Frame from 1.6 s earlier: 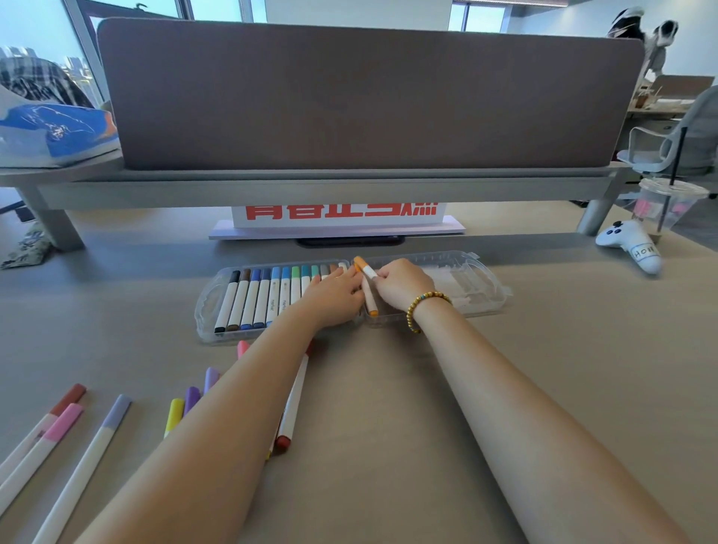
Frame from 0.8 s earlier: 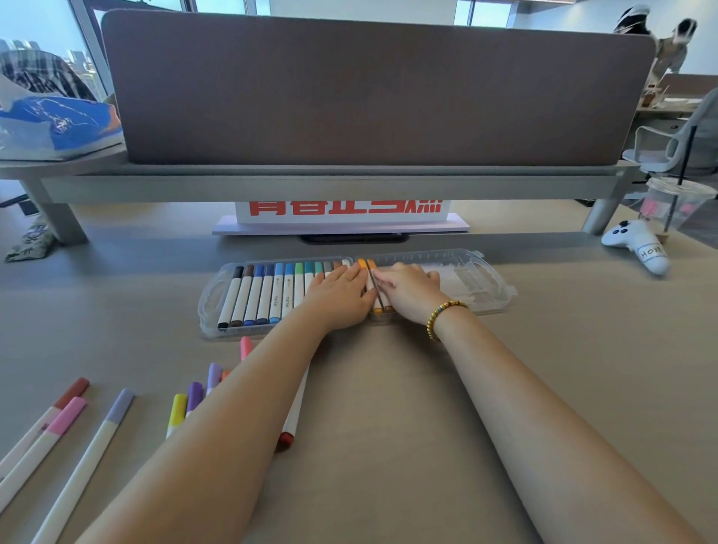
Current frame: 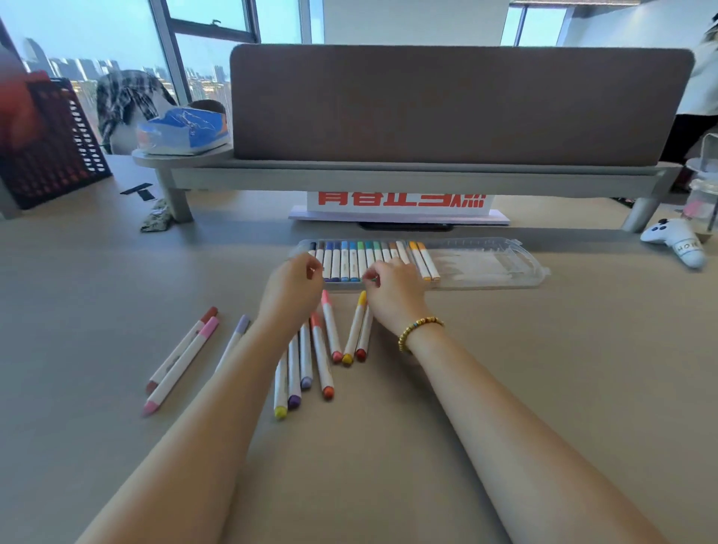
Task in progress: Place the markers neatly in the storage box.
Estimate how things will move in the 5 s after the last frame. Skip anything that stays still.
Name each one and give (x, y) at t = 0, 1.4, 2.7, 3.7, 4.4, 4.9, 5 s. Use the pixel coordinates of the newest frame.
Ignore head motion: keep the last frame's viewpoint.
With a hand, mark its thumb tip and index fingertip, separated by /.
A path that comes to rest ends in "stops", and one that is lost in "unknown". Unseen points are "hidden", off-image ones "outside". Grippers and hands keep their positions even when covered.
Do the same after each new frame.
golden yellow-capped marker: (356, 328) (434, 250) (435, 263) stops
lemon yellow-capped marker: (280, 381) (383, 274) (404, 259) (424, 258) (452, 257) (445, 259) (445, 259)
left hand: (314, 267)/(321, 265) (382, 250)/(381, 264) (404, 234)/(406, 250) (414, 232)/(414, 248) (434, 258)/(429, 260) (432, 263)/(430, 246) (433, 264)/(430, 247)
right hand: (364, 274)/(364, 271) (441, 252)/(435, 272) (436, 244)/(440, 259) (438, 239)/(431, 255) (444, 253)/(457, 270) (446, 248)/(451, 253) (447, 248)/(441, 248)

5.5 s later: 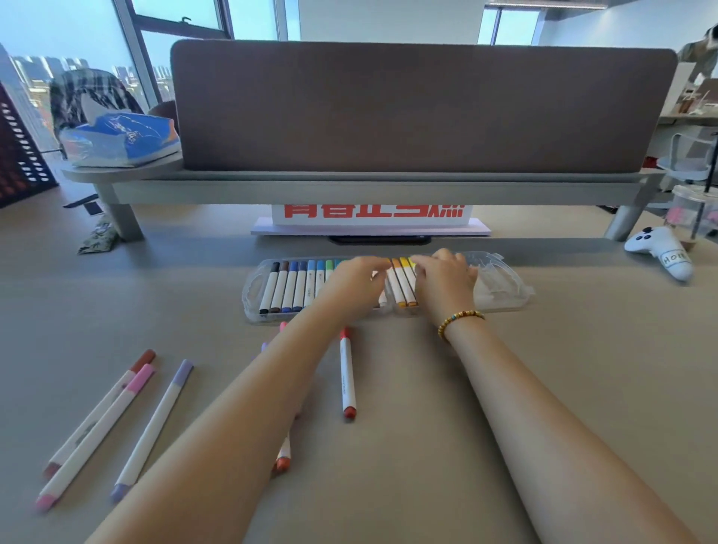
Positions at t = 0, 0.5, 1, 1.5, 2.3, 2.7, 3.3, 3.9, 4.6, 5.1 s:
lilac-capped marker: (265, 348) (265, 348) (265, 348) (265, 348) (296, 382) (296, 368) (375, 327) (445, 275) (432, 281) (431, 282)
dark purple-capped marker: (255, 388) (255, 388) (255, 388) (251, 386) (177, 354) (202, 370) (260, 362) (392, 278) (401, 263) (400, 267)
periwinkle blue-capped marker: (153, 431) (153, 431) (153, 431) (153, 431) (165, 417) (212, 411) (282, 384) stops
coral pink-capped marker: (283, 326) (283, 326) (283, 326) (305, 356) (336, 397) stops
left hand: (381, 267)/(390, 256) (247, 321)/(251, 318) (260, 381)/(233, 394) (255, 361)/(230, 397) (170, 363)/(165, 388) (215, 373)/(180, 406) (266, 364)/(258, 390) (403, 267)/(397, 289) (409, 254)/(406, 269) (407, 256)/(403, 271)
right hand: (422, 263)/(412, 262) (326, 314)/(316, 314) (290, 349)/(303, 349) (297, 351)/(311, 335) (279, 381)/(295, 355) (278, 369)/(302, 360) (367, 317)/(380, 336) (439, 266)/(438, 287) (428, 256)/(436, 278) (420, 271)/(431, 291)

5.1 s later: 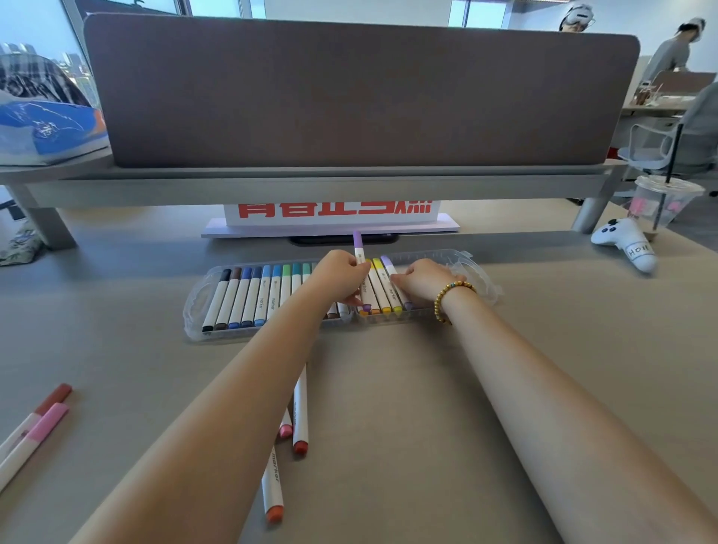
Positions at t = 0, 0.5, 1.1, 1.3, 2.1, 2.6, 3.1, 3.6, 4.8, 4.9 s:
dark purple-capped marker: (362, 270) (370, 273) (400, 260) (421, 268) (407, 281) (409, 291) stops
periwinkle blue-capped marker: (239, 403) (239, 403) (239, 403) (239, 403) (239, 403) (239, 403) (239, 403) (228, 391) (121, 363) (137, 356)
reddish brown-capped marker: (29, 424) (29, 424) (29, 424) (29, 424) (29, 424) (29, 424) (29, 424) (29, 424) (124, 379) (131, 375)
left hand: (369, 259)/(365, 275) (374, 259)/(371, 275) (395, 247)/(398, 258) (385, 261)/(389, 270) (392, 285)/(393, 271) (368, 272)/(373, 260) (221, 350)/(214, 362) (215, 393)/(184, 437) (79, 400)/(65, 408) (99, 399)/(76, 415)
right hand: (385, 273)/(398, 294) (391, 272)/(404, 278) (399, 257)/(409, 286) (414, 267)/(422, 287) (402, 266)/(408, 268) (405, 275)/(405, 278) (287, 319)/(286, 326) (269, 365)/(269, 372) (272, 361)/(279, 377) (251, 380)/(273, 392)

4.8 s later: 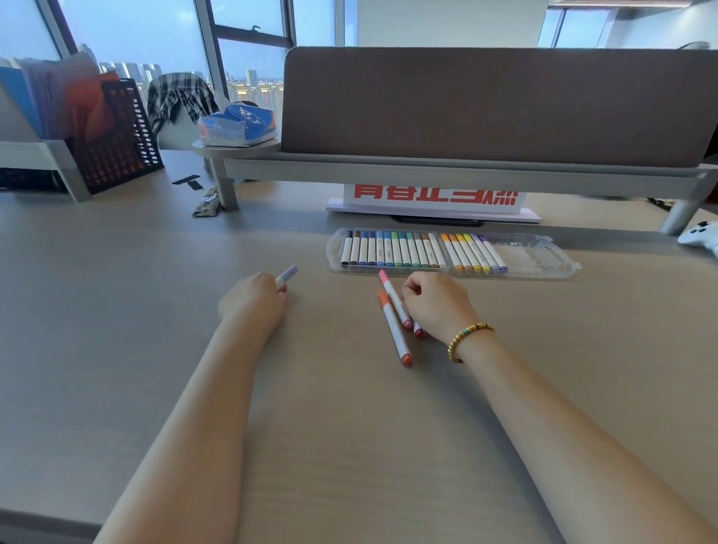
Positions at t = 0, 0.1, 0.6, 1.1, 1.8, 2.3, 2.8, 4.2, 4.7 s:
periwinkle blue-capped marker: (273, 288) (283, 286) (286, 286) (370, 237) (488, 248) (495, 251) (493, 263) (499, 254) (501, 254)
reddish brown-capped marker: (289, 290) (289, 290) (294, 303) (403, 249) (536, 235) (532, 233) (534, 234) (520, 249) (509, 253)
magenta pink-capped marker: hidden hidden (288, 320) (260, 340) stops
left hand: (278, 287)/(266, 294) (289, 290)/(273, 299) (300, 290)/(276, 301) (409, 226)/(398, 242) (496, 223)/(499, 240) (502, 230)/(487, 230) (501, 232)/(492, 228) (515, 268)/(497, 240) (489, 260)/(495, 240)
right hand: (403, 278)/(403, 293) (386, 289)/(395, 304) (375, 294)/(390, 284) (398, 252)/(391, 269) (530, 236)/(522, 245) (525, 236)/(520, 246) (527, 235)/(521, 242) (520, 242)/(515, 253) (509, 243)/(505, 251)

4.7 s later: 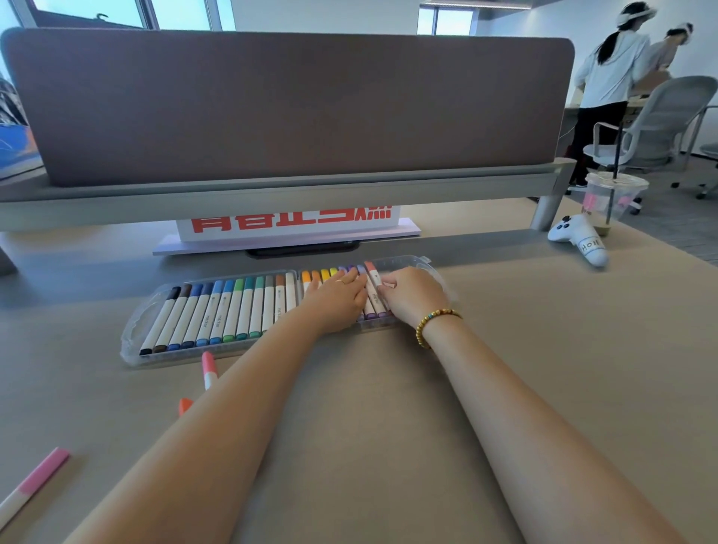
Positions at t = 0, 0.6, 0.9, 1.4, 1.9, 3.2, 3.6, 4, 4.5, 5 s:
red-capped marker: (197, 487) (197, 487) (197, 487) (197, 487) (197, 487) (197, 487) (197, 487) (197, 487) (228, 465) (382, 305)
red-orange-capped marker: (185, 407) (185, 407) (185, 407) (189, 460) (144, 441) (227, 412) (258, 398) (221, 394) (200, 416) (323, 313)
coral pink-capped marker: (210, 371) (210, 371) (210, 371) (210, 371) (219, 400) (306, 390) (327, 379) (301, 374) (323, 394) (323, 394)
left hand: (359, 300)/(365, 271) (326, 296)/(334, 281) (180, 343)/(186, 348) (185, 419)/(159, 445) (152, 431)/(121, 461) (250, 386)/(223, 430) (282, 391)/(256, 401) (237, 374)/(241, 407) (216, 392)/(213, 417) (333, 293)/(324, 314)
right hand: (378, 277)/(378, 283) (364, 285)/(367, 277) (280, 338)/(278, 338) (229, 402)/(236, 395) (199, 402)/(234, 382) (311, 395)/(336, 391) (330, 373)/(347, 364) (276, 391)/(293, 412) (268, 412)/(271, 388) (383, 295)/(385, 319)

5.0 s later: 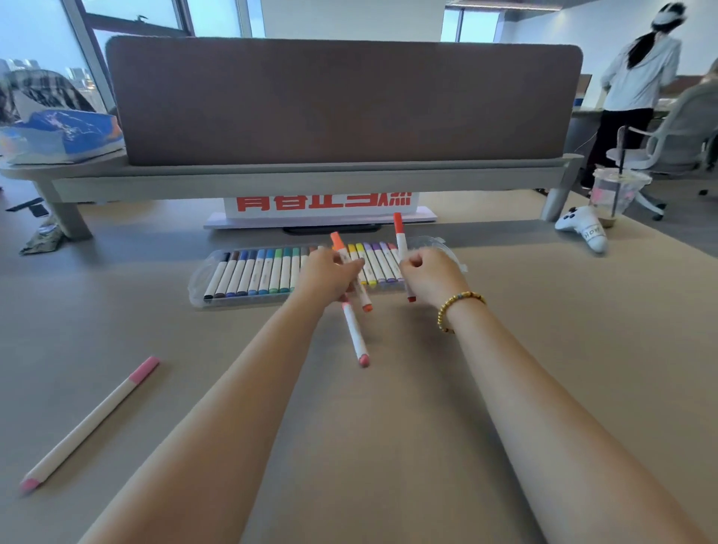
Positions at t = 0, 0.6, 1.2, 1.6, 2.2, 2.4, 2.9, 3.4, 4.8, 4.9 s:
red-orange-capped marker: (352, 273) (375, 253) (379, 252) (388, 245) (424, 239) (418, 258) stops
coral pink-capped marker: (353, 330) (353, 330) (353, 330) (353, 330) (353, 330) (353, 330) (353, 330) (353, 330) (421, 270) (438, 257)
magenta pink-capped marker: (90, 424) (90, 424) (90, 424) (90, 424) (90, 424) (90, 424) (90, 424) (90, 424) (376, 277) (390, 269)
left hand: (361, 256)/(353, 273) (384, 238)/(377, 254) (386, 236)/(381, 253) (392, 229)/(389, 243) (391, 232)/(393, 238) (397, 255)/(394, 250) (396, 259)/(396, 251) (287, 292)/(282, 279) (380, 259)/(376, 275) (391, 249)/(385, 266)
right hand: (403, 260)/(404, 277) (411, 251)/(417, 259) (408, 250)/(414, 256) (396, 239)/(398, 256) (424, 254)/(426, 260) (423, 262)/(422, 259) (425, 256)/(417, 263) (346, 288)/(354, 291) (421, 266)/(424, 282) (439, 261)/(438, 263)

